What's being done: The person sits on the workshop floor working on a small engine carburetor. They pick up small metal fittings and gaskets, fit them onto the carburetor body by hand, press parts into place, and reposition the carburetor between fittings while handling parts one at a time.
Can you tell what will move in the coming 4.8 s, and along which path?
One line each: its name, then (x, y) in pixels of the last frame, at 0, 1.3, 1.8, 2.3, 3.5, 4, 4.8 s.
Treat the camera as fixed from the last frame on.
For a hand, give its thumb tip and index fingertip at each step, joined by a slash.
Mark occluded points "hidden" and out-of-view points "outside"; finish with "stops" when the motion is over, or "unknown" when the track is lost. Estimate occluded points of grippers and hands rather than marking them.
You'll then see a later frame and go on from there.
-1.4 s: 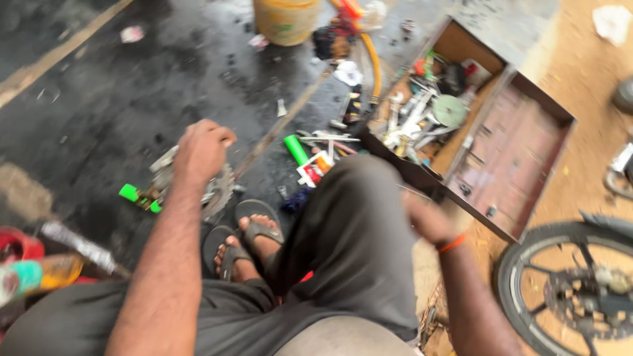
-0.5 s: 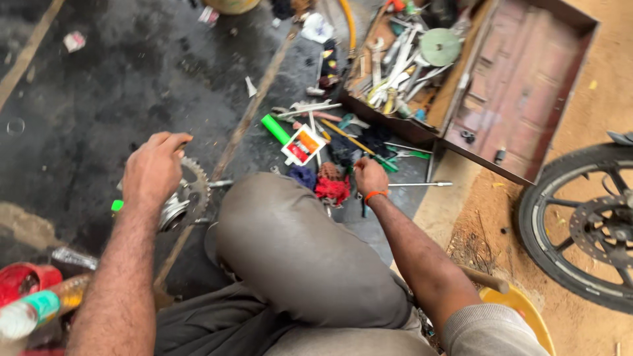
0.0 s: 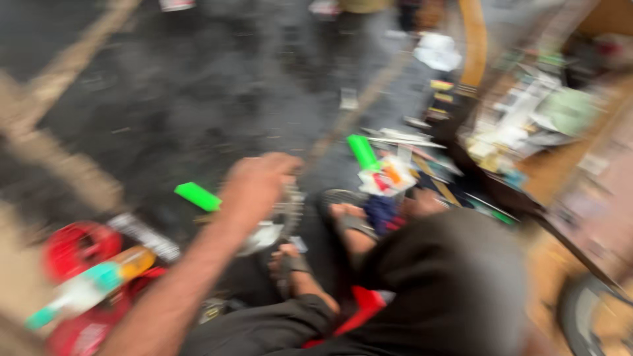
silver carburetor body with brass fittings: (255, 220) (256, 193) (256, 192) (253, 196) stops
small green-handled screwdriver: hidden hidden (327, 154) (308, 158) (297, 160) stops
left hand: (289, 182)/(295, 163) (300, 157)/(297, 148) (300, 153)/(297, 144) (299, 156)/(296, 146) (288, 158)/(289, 150) (290, 158)/(290, 150) (293, 161)/(291, 154)
right hand: (407, 207)/(418, 198) (492, 234)/(483, 228) (331, 158)/(324, 164) (301, 153)/(301, 166) (286, 152)/(287, 168) (292, 153)/(297, 159) (298, 160)/(299, 169)

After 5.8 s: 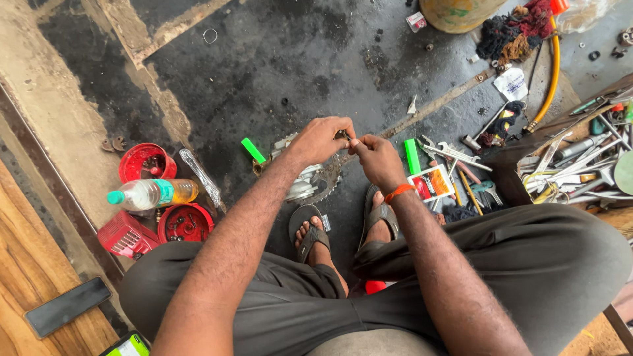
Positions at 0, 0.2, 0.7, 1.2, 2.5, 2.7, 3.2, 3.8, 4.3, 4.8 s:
small green-handled screwdriver: (351, 141) (353, 141) (358, 140) (353, 142) (353, 144) (348, 141) (362, 143) (362, 140) (363, 147) (355, 146)
left hand: (348, 143)/(347, 138) (350, 142)/(347, 136) (344, 144)/(348, 134) (347, 147)/(350, 138) (348, 146)/(350, 138) (346, 146)/(349, 136) (339, 147)/(323, 114) (346, 150)/(328, 128) (343, 148)/(346, 124) (340, 141)/(346, 128)
right hand: (351, 138)/(349, 149) (352, 139)/(353, 145) (356, 137)/(352, 145) (350, 138)/(348, 153) (350, 142)/(345, 153) (346, 140)/(342, 152) (350, 128)/(343, 137) (350, 134)/(336, 129) (350, 130)/(341, 132) (356, 142)/(352, 151)

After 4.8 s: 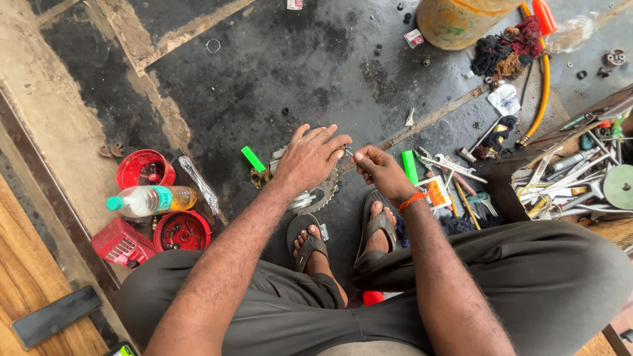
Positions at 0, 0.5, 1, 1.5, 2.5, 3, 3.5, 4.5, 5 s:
left hand: (340, 151)/(345, 139) (345, 156)/(350, 140) (344, 156)/(349, 144) (344, 156)/(349, 144) (348, 162)/(340, 134) (348, 161)/(341, 132) (347, 161)/(339, 132) (344, 157)/(341, 129) (349, 160)/(342, 132)
right hand: (355, 152)/(351, 161) (356, 150)/(350, 162) (355, 152)/(349, 166) (353, 151)/(349, 164) (349, 142)/(346, 152) stops

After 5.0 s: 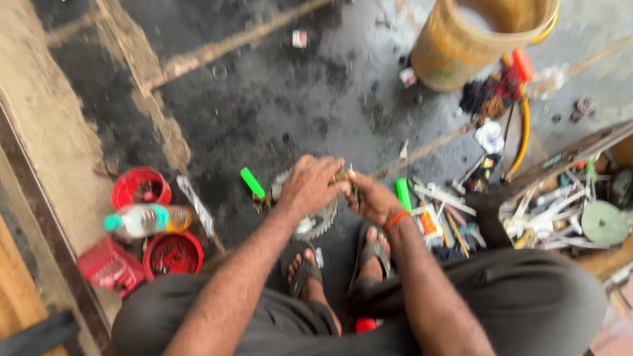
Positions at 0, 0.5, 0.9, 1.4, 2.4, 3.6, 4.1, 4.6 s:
small green-handled screwdriver: (355, 185) (355, 178) (366, 169) hidden hidden (352, 160) hidden hidden
left hand: (347, 187)/(341, 160) (347, 183)/(342, 156) (347, 178)/(340, 141) (352, 187)/(324, 139) (351, 203)/(325, 169) (346, 196)/(316, 163) (346, 202)/(317, 165) (349, 205)/(317, 163)
right hand: (347, 170)/(342, 176) (346, 163)/(343, 172) (350, 158)/(352, 170) (348, 146)/(346, 161) (340, 153)/(340, 165) (328, 167)/(332, 156) (325, 173)/(330, 168) (328, 170)/(326, 164)

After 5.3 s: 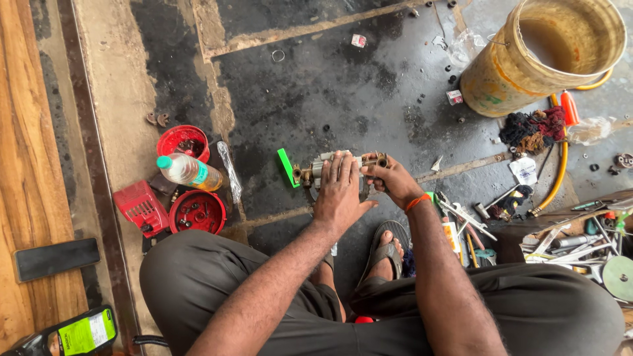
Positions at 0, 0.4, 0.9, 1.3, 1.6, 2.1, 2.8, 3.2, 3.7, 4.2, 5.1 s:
left hand: (374, 206)/(353, 158) (376, 207)/(352, 157) (378, 207)/(353, 157) (379, 206)/(353, 156) (379, 203)/(351, 151) (318, 142)/(298, 133) (317, 167)/(310, 182) (333, 177)/(329, 190) (351, 182)/(353, 190) (360, 180)/(369, 192) (379, 202)/(353, 186)
right hand: (362, 167)/(362, 157) (361, 164)/(360, 159) (364, 155)/(364, 158) (362, 152)/(362, 156) (358, 143)/(357, 151) (383, 170)/(373, 171) (341, 185)/(351, 177) (356, 175)/(366, 165) (373, 149)/(373, 142) (364, 137)/(362, 131) (396, 195)/(394, 197)

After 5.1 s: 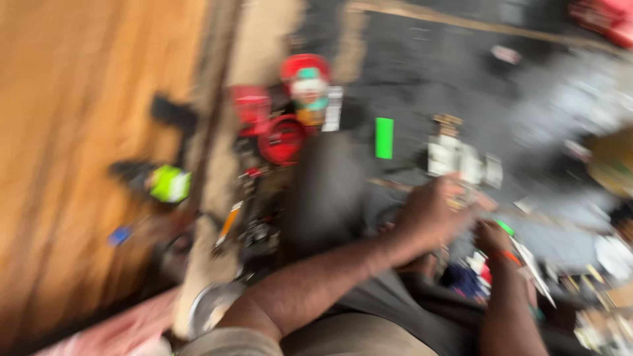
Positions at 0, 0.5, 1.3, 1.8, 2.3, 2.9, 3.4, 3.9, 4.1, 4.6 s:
small metal fitting: hidden hidden hidden (277, 138) (455, 197) (452, 229) (460, 223) (449, 224) (448, 226) (447, 231)
left hand: (475, 201)/(451, 177) (337, 222)/(337, 202) (274, 140)/(273, 136) (282, 139)/(281, 131) (448, 196)/(449, 187) (446, 231)/(447, 221) (454, 222)/(456, 211) (444, 229)/(447, 219) (485, 192)/(475, 178) (463, 194)/(492, 223)
right hand: (468, 212)/(462, 214) (447, 243)/(458, 239) outside (612, 319)/(622, 308) (472, 236)/(494, 202) (456, 243)/(461, 229) (461, 235)/(472, 216) (451, 236)/(455, 223) (480, 228)/(474, 217) (451, 245)/(460, 221)

